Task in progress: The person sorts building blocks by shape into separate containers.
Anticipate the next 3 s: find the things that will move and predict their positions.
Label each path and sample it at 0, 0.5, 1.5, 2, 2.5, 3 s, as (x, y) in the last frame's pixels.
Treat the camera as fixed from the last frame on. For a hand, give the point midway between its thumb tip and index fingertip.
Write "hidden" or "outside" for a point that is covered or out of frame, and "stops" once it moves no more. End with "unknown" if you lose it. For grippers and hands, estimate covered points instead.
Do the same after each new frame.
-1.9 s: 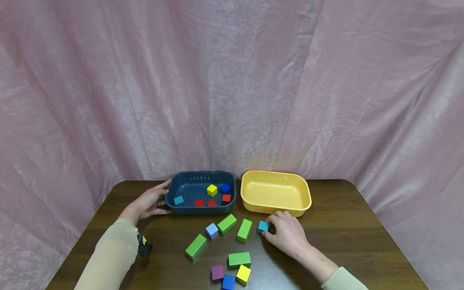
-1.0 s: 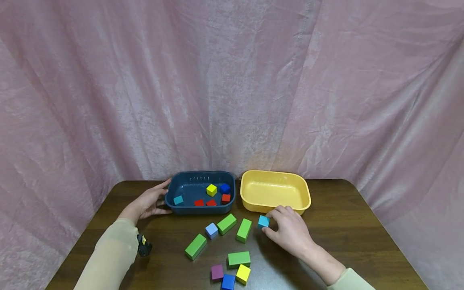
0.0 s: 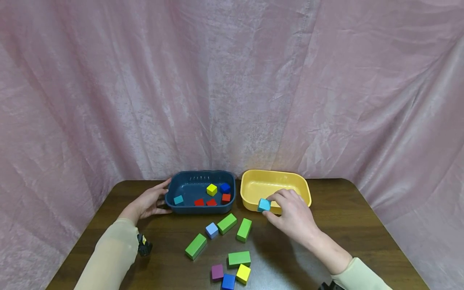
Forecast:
teal cube block: (264, 205) (261, 194) (246, 175) (236, 173) (230, 173) (225, 174)
right hand: (263, 208) (260, 197) (246, 177) (236, 175) (230, 175) (226, 176)

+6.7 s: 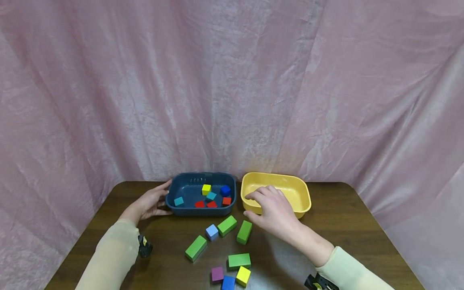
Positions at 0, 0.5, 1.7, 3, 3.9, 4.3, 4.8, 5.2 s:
yellow cube block: (244, 275) (244, 275) (244, 275) (244, 275) (244, 275) (246, 274) (248, 265) (251, 253)
right hand: (243, 206) (249, 216) (249, 259) (247, 276) (247, 277) (248, 275) (249, 266) (251, 254)

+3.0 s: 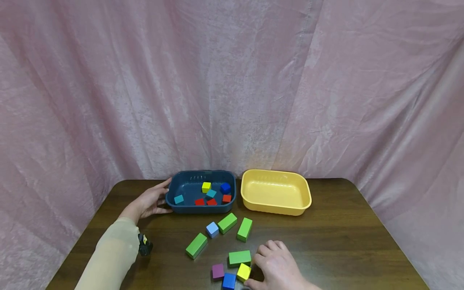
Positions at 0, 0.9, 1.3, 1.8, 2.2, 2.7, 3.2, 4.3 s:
yellow cube block: (244, 272) (245, 273) (247, 272) (248, 263) (251, 252) (252, 241) (252, 234) (247, 205)
right hand: (247, 274) (247, 274) (248, 273) (249, 264) (251, 252) (253, 242) (253, 235) (249, 207)

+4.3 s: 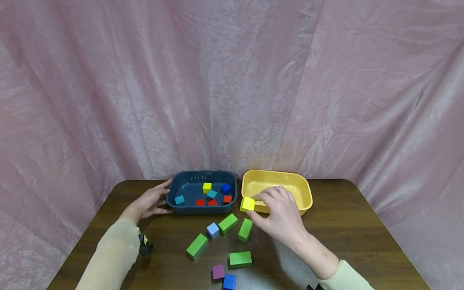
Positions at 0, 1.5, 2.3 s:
yellow cube block: (248, 205) (231, 177) (226, 175)
right hand: (249, 206) (233, 179) (227, 175)

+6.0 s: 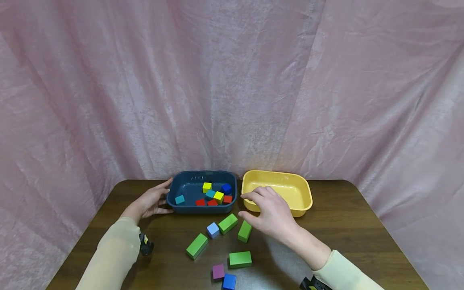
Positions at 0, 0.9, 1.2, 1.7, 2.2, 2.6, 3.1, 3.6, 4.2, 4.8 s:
blue cube block: (229, 282) (229, 282) (229, 282) (229, 282) (229, 282) (229, 282) (230, 282) (230, 282) (232, 271) (235, 247)
right hand: (238, 206) (237, 239) (237, 248) (233, 265) (229, 278) (228, 281) (229, 282) (230, 281) (231, 272) (234, 249)

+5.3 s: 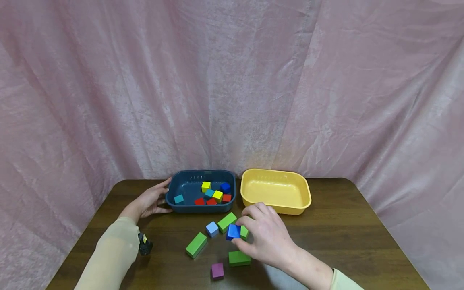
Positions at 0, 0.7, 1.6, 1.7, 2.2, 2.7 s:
blue cube block: (233, 232) (232, 204) (221, 181) (220, 179) (223, 178) (221, 197)
right hand: (233, 234) (231, 205) (220, 183) (220, 181) (222, 180) (219, 183)

